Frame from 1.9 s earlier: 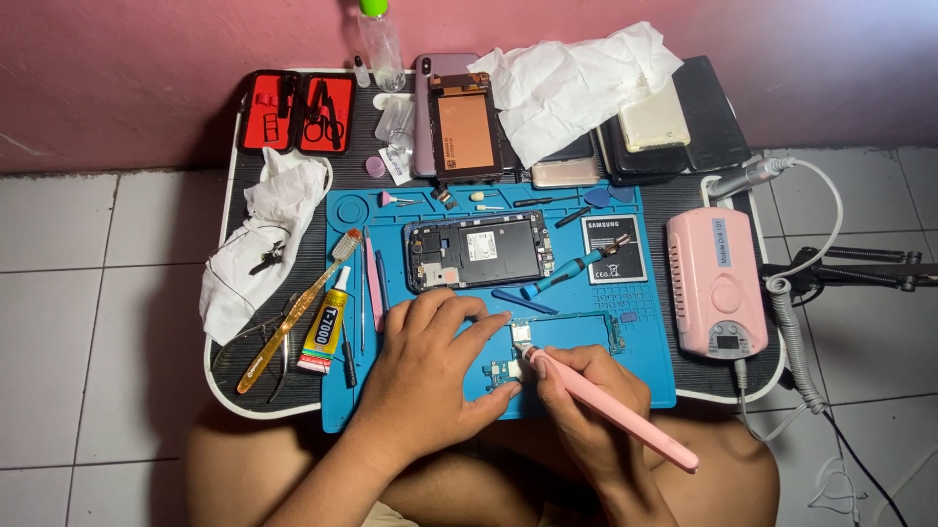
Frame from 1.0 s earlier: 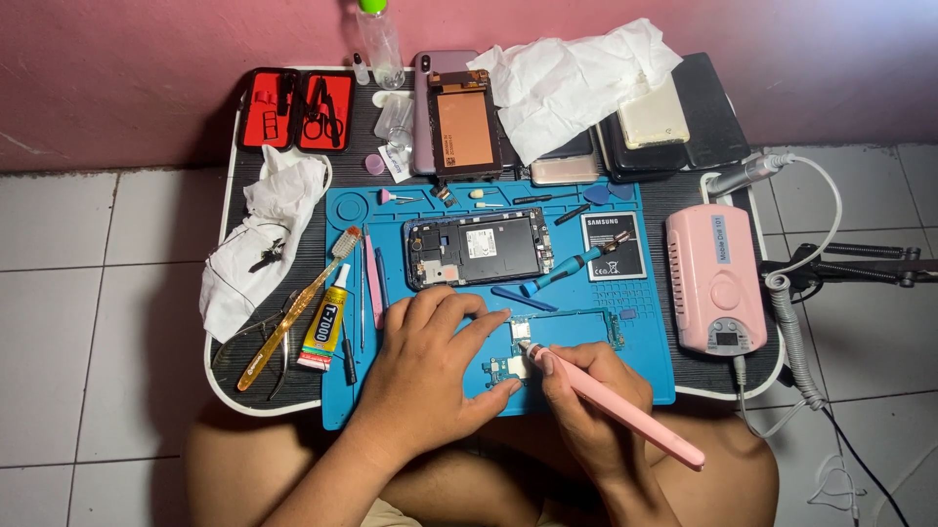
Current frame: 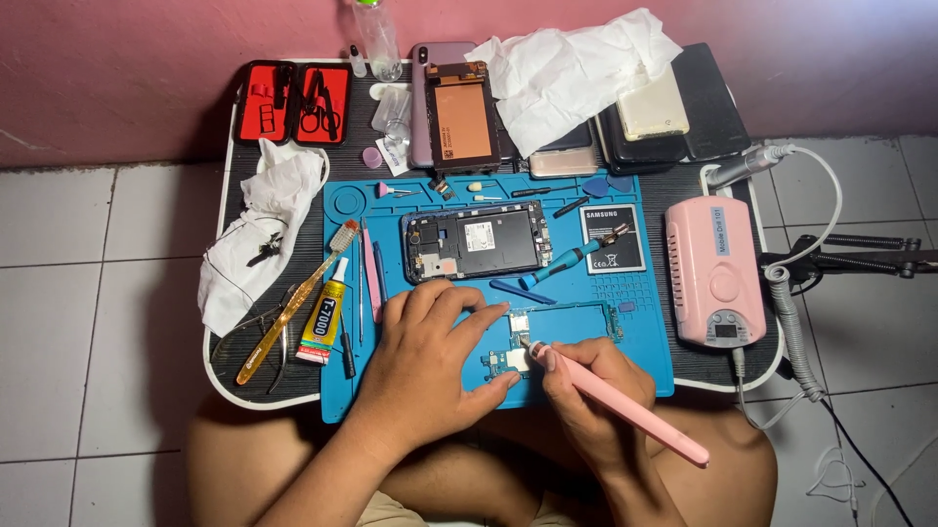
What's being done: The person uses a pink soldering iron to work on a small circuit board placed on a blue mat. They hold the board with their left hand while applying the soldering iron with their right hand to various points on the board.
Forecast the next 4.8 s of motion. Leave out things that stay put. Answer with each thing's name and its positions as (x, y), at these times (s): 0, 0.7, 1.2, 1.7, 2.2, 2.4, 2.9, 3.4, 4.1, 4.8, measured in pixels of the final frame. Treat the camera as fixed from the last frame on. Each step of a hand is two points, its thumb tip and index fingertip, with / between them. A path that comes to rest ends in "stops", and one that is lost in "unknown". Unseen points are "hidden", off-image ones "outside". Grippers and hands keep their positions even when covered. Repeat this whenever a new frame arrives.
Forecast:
pink soldering iron: (617, 403) (613, 395) (613, 397) (617, 395) (622, 397) (622, 400) (621, 398) (622, 400) (621, 403) (647, 394)
right hand: (548, 356)/(552, 357) (548, 349)/(550, 347) (549, 348)/(552, 345) (552, 346)/(554, 344) (559, 346)/(558, 351) (557, 348)/(558, 353) (558, 349)/(560, 353) (559, 348)/(560, 354) (558, 350)/(559, 357) (579, 348)/(574, 357)

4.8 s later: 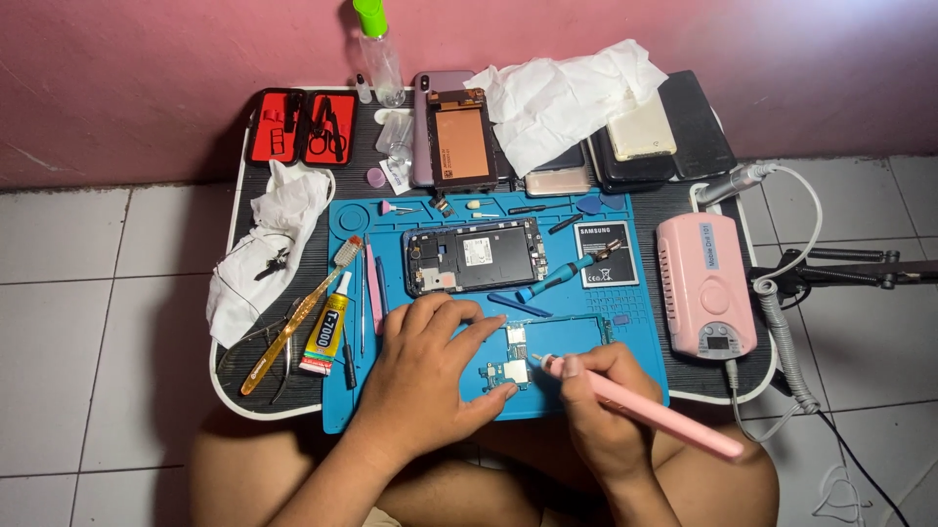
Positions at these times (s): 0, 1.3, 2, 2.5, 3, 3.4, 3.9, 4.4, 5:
pink soldering iron: (639, 405) (588, 446) (639, 388) (636, 357) (635, 353) (634, 351) (632, 351) (629, 353) (627, 334)
small circuit board: (517, 351) (498, 362) (492, 343) stops
left hand: (509, 393)/(502, 320) (483, 386)/(477, 346) (471, 345)/(486, 345) (490, 383)/(475, 316) stops
right hand: (572, 360)/(568, 370) (542, 410)/(557, 388) (568, 368)/(558, 354) (555, 354)/(557, 352) (553, 353)/(557, 353) (552, 353)/(555, 354) (551, 354)/(554, 355) (551, 354)/(555, 356) (557, 343)/(566, 356)

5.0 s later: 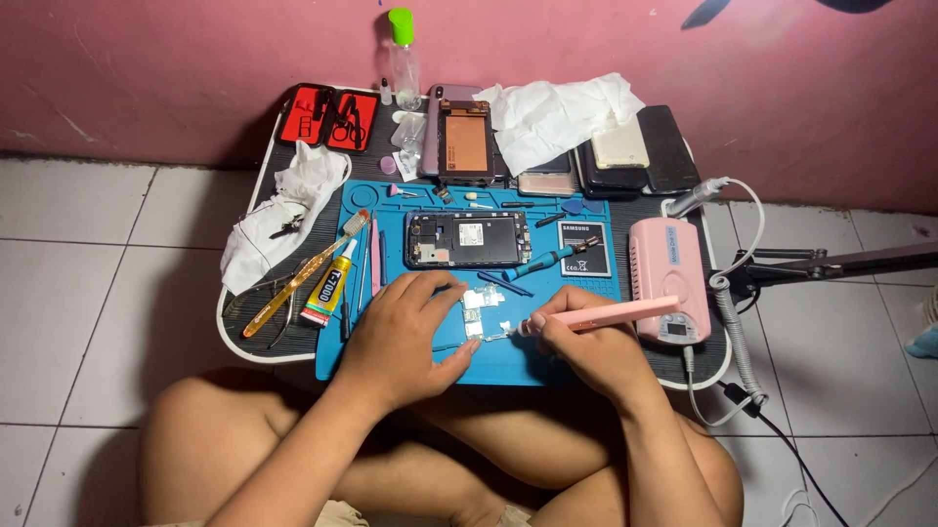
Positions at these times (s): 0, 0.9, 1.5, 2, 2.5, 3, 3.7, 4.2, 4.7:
pink soldering iron: (598, 315) (599, 291) (591, 364) (607, 359) (605, 358) (601, 356) (607, 364) (606, 359) (604, 356)
right hand: (535, 320)/(543, 333) (523, 305)/(534, 325) (519, 350)/(522, 335) (532, 344)/(533, 340) (531, 343)/(533, 338) (527, 342)/(528, 339) (534, 353)/(531, 351) (530, 347)/(529, 343) (529, 344)/(529, 342)

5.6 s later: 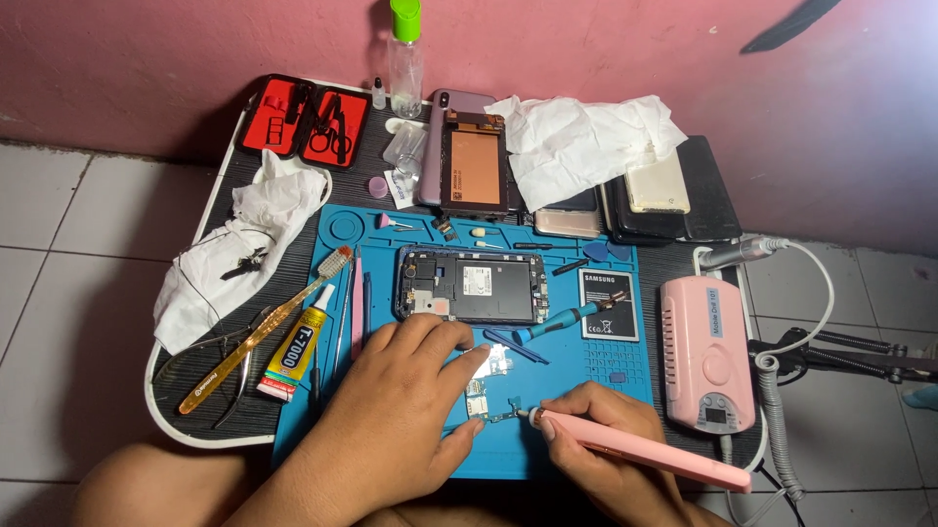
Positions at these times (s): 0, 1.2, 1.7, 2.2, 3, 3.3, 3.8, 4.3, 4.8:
pink soldering iron: (636, 448) (621, 490) (621, 489) (623, 487) (618, 451) (634, 442) (624, 476) (606, 476) (601, 475)
right hand: (544, 423)/(544, 422) (557, 443)/(556, 421) (556, 443)/(555, 422) (555, 442)/(553, 421) (544, 420)/(541, 423) (563, 413)/(552, 420) (551, 434)/(540, 419) stops

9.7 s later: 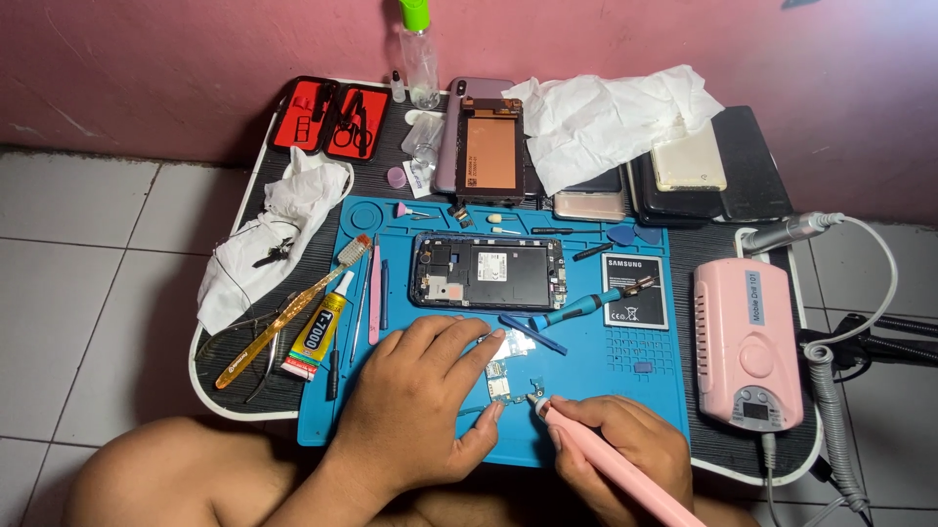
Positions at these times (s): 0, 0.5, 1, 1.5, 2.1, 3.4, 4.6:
pink soldering iron: (620, 468) (631, 481) (630, 482) (628, 483) (630, 484) (626, 480) (607, 498)

